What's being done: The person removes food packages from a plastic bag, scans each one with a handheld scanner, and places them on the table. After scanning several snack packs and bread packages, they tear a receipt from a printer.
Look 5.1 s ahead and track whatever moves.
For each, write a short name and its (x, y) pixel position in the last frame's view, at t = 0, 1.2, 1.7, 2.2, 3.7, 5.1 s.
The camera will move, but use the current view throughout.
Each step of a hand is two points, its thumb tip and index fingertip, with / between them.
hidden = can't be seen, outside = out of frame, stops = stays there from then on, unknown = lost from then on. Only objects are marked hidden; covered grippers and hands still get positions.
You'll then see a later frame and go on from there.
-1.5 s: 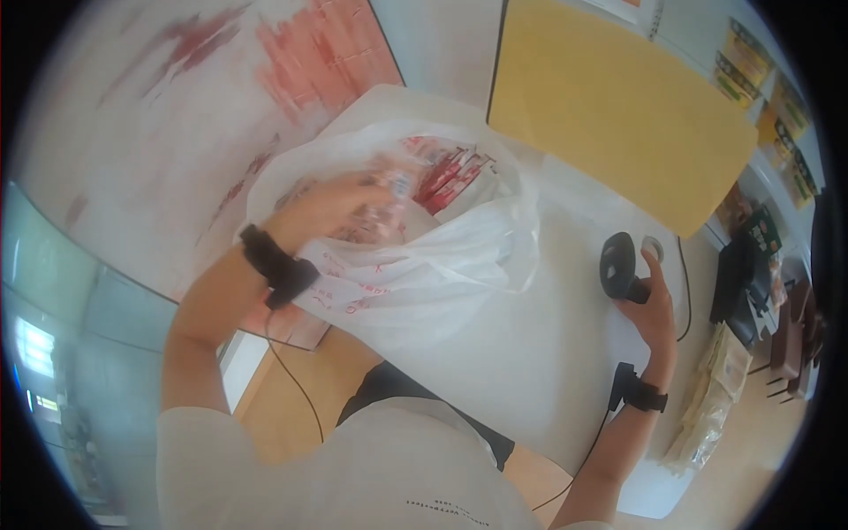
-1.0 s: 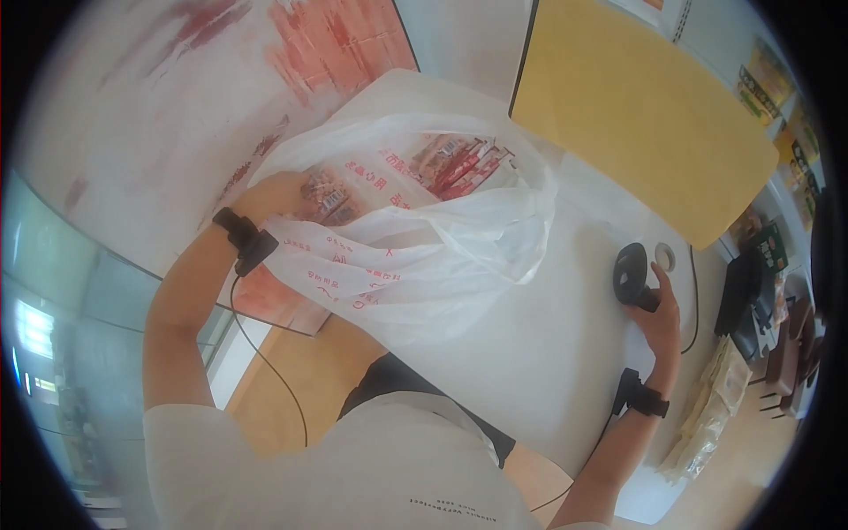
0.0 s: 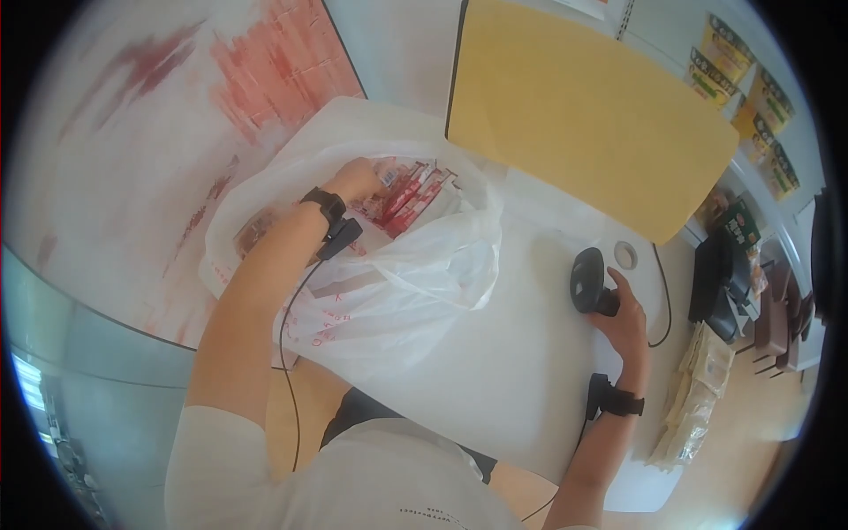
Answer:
black handheld barcode scanner: (590, 281) (640, 285) (609, 292) (598, 276) stops
clear pack of brown snacks: (383, 179) (549, 227) (556, 236) (437, 209) (362, 310) (346, 295)
left hand: (392, 189)/(380, 174) (545, 257)/(546, 238) (546, 267)/(548, 245) (437, 231)/(445, 210) (376, 326)/(384, 318) (401, 220)/(409, 214)
right hand: (590, 317)/(611, 269) (630, 321)/(641, 287) (604, 319)/(621, 303) (597, 314)/(624, 252) (591, 307)/(617, 255) (597, 304)/(614, 265)

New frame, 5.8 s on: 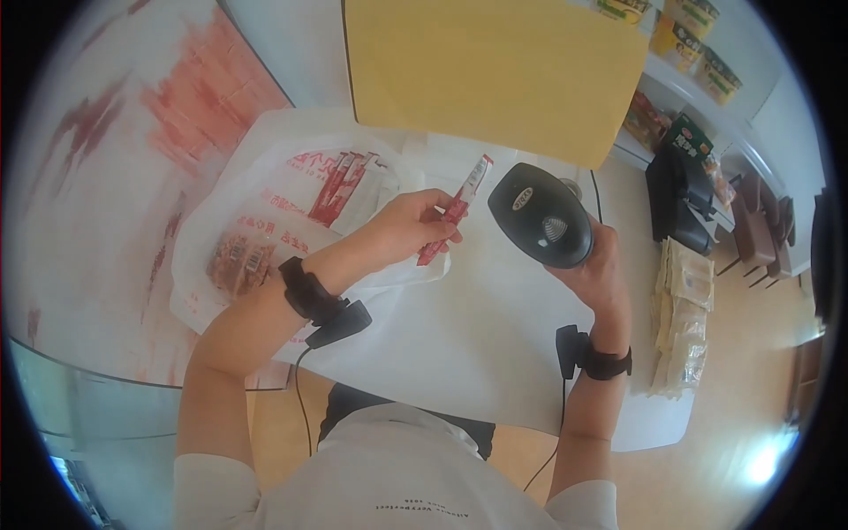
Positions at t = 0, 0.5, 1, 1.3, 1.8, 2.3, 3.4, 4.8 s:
black handheld barcode scanner: (541, 215) (531, 212) (520, 215) (524, 214) (525, 214) (524, 216) (569, 202) (532, 220)
red and white stick packet: (456, 209) (431, 198) (303, 256) (321, 266) (336, 271) (336, 271) hidden hidden
red and white stick packet: hidden hidden hidden hidden hidden (326, 188) (485, 192) (334, 267)
left hand: (452, 227)/(459, 218) (429, 217)/(436, 207) (303, 279)/(302, 272) (316, 296)/(311, 290) (312, 278)/(305, 277) (323, 192)/(318, 193) (483, 208)/(479, 198) (324, 290)/(319, 288)
right hand: (544, 250)/(550, 216) (536, 246)/(550, 187) (527, 247)/(539, 179) (529, 243)/(542, 179) (530, 243)/(542, 184) (530, 245)/(539, 187) (566, 241)/(574, 205) (537, 255)/(558, 192)

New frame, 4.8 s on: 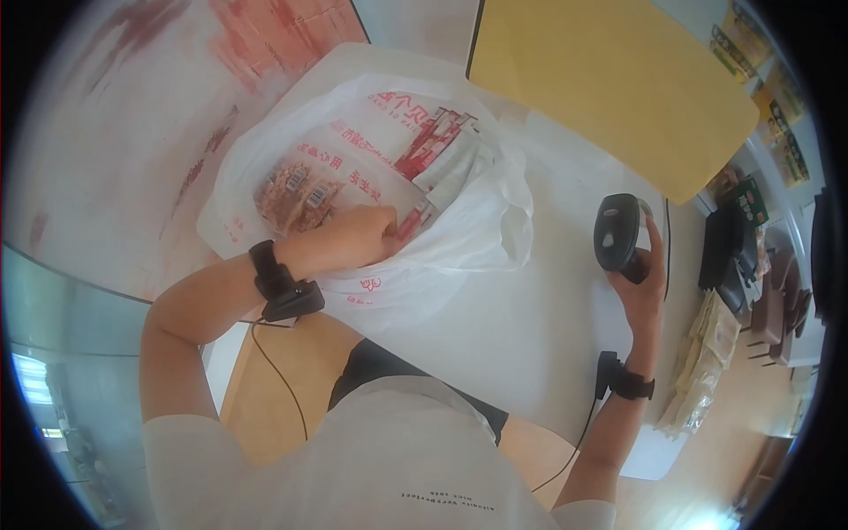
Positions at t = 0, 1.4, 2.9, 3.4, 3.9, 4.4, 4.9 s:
black handheld barcode scanner: (617, 235) (628, 231) (627, 238) (624, 238) (624, 237) (595, 252) (651, 246)
red and white stick packet: hidden (512, 159) (402, 180) (405, 231) hidden hidden hidden
red and white stick packet: hidden hidden hidden hidden (429, 138) (436, 137) (549, 183)
left hand: (393, 246)/(385, 243) (519, 172)/(515, 166) (399, 182)/(393, 184) (392, 255)/(379, 247) (435, 151)/(419, 140) (436, 131)/(449, 142) (546, 200)/(546, 196)
right hand: (612, 269)/(648, 217) (626, 270)/(642, 227) (617, 272)/(653, 215) (613, 269)/(648, 217) (617, 270)/(650, 217) (599, 290)/(620, 234) (636, 287)/(653, 247)

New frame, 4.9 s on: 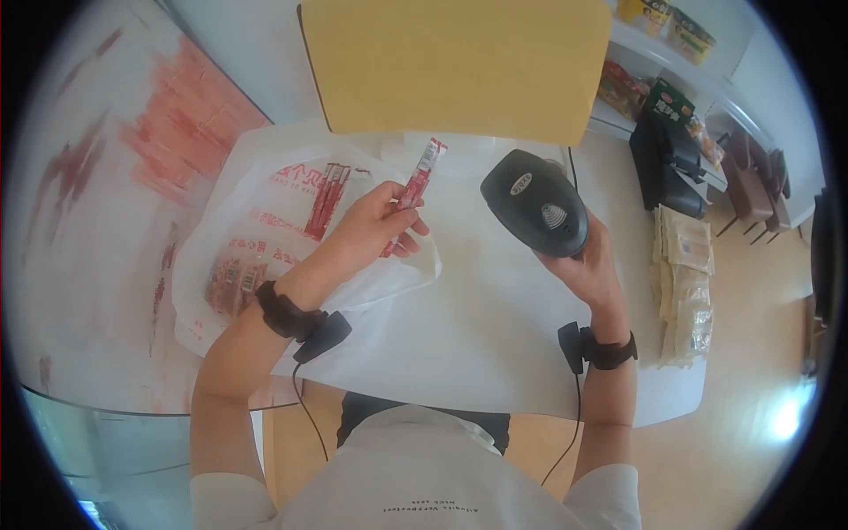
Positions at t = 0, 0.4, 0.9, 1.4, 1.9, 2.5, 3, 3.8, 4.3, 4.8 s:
black handheld barcode scanner: (534, 203) (536, 210) (522, 205) (519, 204) (522, 201) (527, 201) (521, 200) (520, 215) (505, 212) (502, 216)
red and white stick packet: (413, 193) (460, 192) (415, 186) (303, 276) (325, 285) hidden hidden hidden hidden hidden
red and white stick packet: hidden hidden hidden hidden hidden (324, 198) (344, 203) (455, 195) (371, 200) (312, 280)
left hand: (414, 210)/(419, 206) (454, 214)/(457, 209) (415, 206)/(411, 212) (309, 291)/(301, 296) (311, 318)/(318, 314) (318, 204)/(312, 202) (342, 208)/(352, 215) (454, 210)/(455, 216) (377, 202)/(373, 225) (312, 299)/(308, 297)
right hand: (535, 249)/(539, 202) (533, 245)/(541, 212) (526, 242)/(546, 176) (517, 236)/(536, 169) (520, 233)/(539, 167) (525, 233)/(544, 170) (524, 236)/(542, 175) (521, 249)/(529, 219) (517, 253)/(536, 174) (515, 248)/(529, 180)

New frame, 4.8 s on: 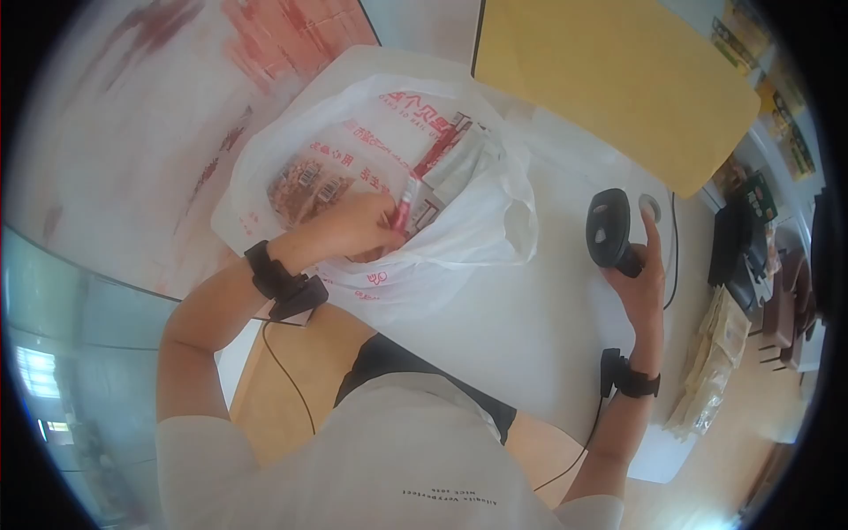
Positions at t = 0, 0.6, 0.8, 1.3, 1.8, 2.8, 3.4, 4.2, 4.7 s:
black handheld barcode scanner: (610, 231) (610, 230) (611, 229) (610, 228) (645, 237) (612, 234) (614, 228) stops
red and white stick packet: (401, 213) (419, 218) hidden hidden hidden hidden hidden hidden hidden
red and white stick packet: (436, 150) (436, 150) (440, 145) (433, 121) (564, 172) (450, 160) (415, 225) (408, 232) (408, 232)
left hand: (397, 234)/(392, 229) (413, 182)/(409, 180) (429, 149)/(423, 148) (426, 140)/(425, 141) (552, 188)/(548, 190) (452, 171)/(448, 164) (390, 255)/(389, 246) (445, 148)/(435, 148) (450, 123)/(458, 137)
right hand: (608, 265)/(644, 211) (609, 267)/(642, 214) (609, 267)/(641, 213) (609, 263)/(634, 218) (629, 270)/(644, 238) (609, 273)/(650, 208) (608, 263)/(647, 210) stops

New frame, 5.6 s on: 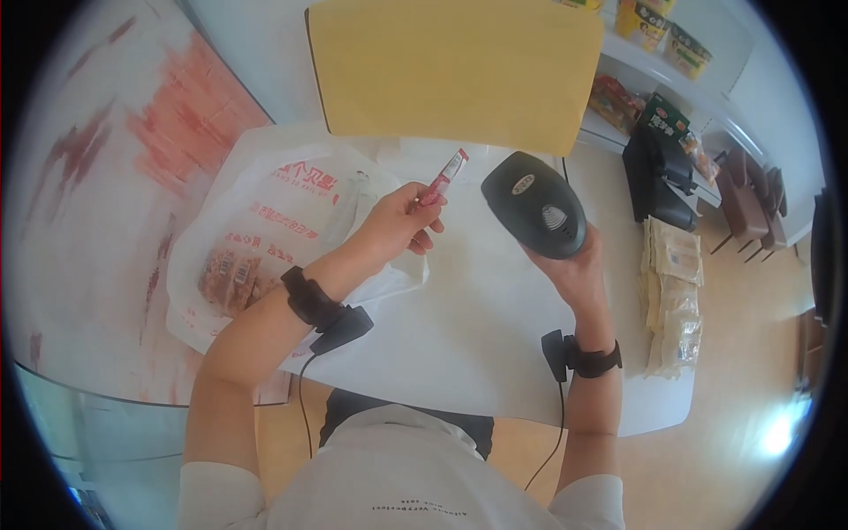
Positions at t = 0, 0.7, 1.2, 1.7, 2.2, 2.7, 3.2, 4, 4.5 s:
black handheld barcode scanner: (534, 204) (514, 210) (506, 203) (508, 201) (514, 201) (511, 204) (519, 196) (512, 210) (497, 209)
red and white stick packet: (437, 187) (431, 191) (302, 274) (323, 286) (319, 296) (319, 296) hidden hidden hidden
red and white stick packet: hidden hidden hidden hidden hidden (332, 206) (344, 186) (450, 191) (358, 184)
left hand: (437, 205)/(441, 206) (424, 207)/(429, 210) (298, 277)/(296, 284) (298, 313)/(299, 309) (328, 212)/(329, 212) (326, 219)/(320, 212) (334, 203)/(342, 202) (435, 214)/(437, 211) (352, 202)/(358, 206)
right hand: (524, 242)/(531, 209) (511, 246)/(521, 203) (509, 240)/(529, 184) (512, 237)/(531, 184) (516, 236)/(535, 188) (513, 237)/(530, 193) (518, 228)/(531, 194) (511, 247)/(519, 211) (504, 244)/(532, 172)

